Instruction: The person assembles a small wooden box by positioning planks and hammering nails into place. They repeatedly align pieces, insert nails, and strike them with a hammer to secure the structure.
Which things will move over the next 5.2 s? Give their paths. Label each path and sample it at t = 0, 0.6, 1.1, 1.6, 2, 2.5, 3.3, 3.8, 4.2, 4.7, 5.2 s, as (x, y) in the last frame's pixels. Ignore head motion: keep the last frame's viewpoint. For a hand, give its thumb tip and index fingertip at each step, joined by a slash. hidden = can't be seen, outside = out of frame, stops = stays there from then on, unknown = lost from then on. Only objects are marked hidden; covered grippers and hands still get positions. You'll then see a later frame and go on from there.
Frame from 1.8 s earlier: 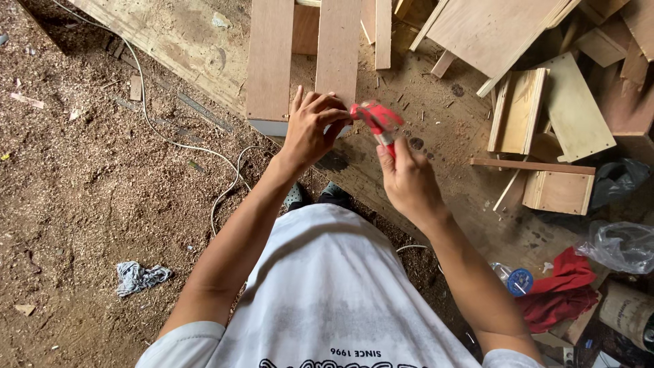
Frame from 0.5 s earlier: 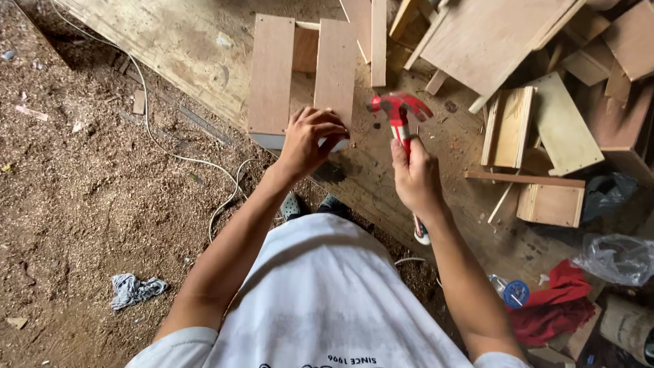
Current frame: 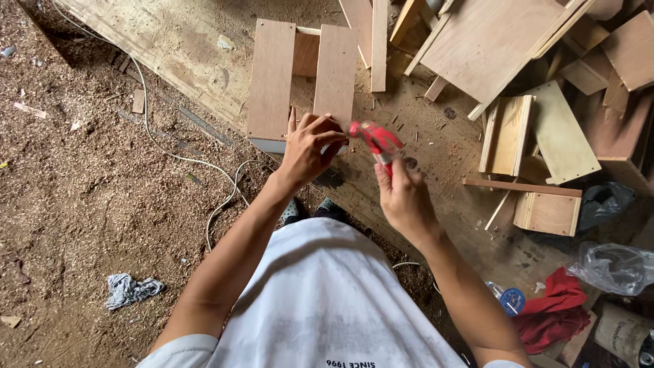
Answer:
red claw hammer: (386, 159) (385, 154) (385, 154) (382, 157) (387, 156) (380, 157) (407, 121) (383, 100) stops
left hand: (341, 145)/(344, 139) (343, 150)/(345, 138) (343, 146)/(348, 139) (342, 146)/(348, 139) (341, 148)/(348, 140) (341, 147)/(348, 140) (325, 119)/(330, 99) (320, 96)/(298, 73) (322, 97)/(315, 81) stops
right hand: (380, 166)/(384, 164) (381, 164)/(385, 174) (380, 162)/(386, 168) (377, 166)/(381, 167) (381, 164)/(383, 156) (377, 166)/(381, 169) (388, 132)/(394, 132) (357, 107)/(369, 107) (356, 110)/(368, 108) (357, 109)/(368, 109) (354, 115)/(368, 108)

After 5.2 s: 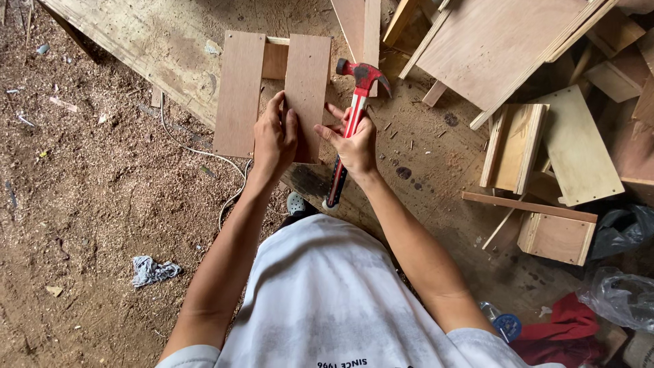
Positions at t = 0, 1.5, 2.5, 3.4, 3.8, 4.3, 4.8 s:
red claw hammer: (356, 110) (340, 169) (324, 174) (322, 182) (325, 184) (329, 178) (328, 185)
small wooden box with two top slats: (273, 97) (263, 94) (262, 97) (262, 99) (259, 96) (261, 97) (262, 100)
left hand: (289, 109)/(280, 90) (300, 103)/(280, 107) stops
right hand: (321, 128)/(339, 119) (332, 179)/(343, 182) (319, 185)/(327, 188) (318, 191)/(324, 192) (317, 195)/(327, 189) (320, 187)/(329, 184) (317, 192)/(327, 178)

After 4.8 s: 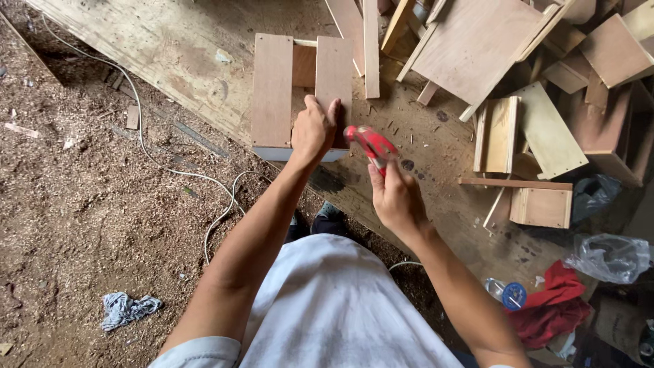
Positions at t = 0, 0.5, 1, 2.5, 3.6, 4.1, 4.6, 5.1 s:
red claw hammer: (380, 160) (383, 161) (372, 160) (376, 159) (358, 159) (364, 155) (373, 151) (366, 153)
right hand: (373, 165)/(376, 156) (377, 167)/(376, 160) (368, 165)/(370, 165) (368, 165)/(371, 153) (359, 170)/(367, 175) (364, 163)/(369, 165) (371, 159)/(379, 153) (368, 161)/(378, 165)

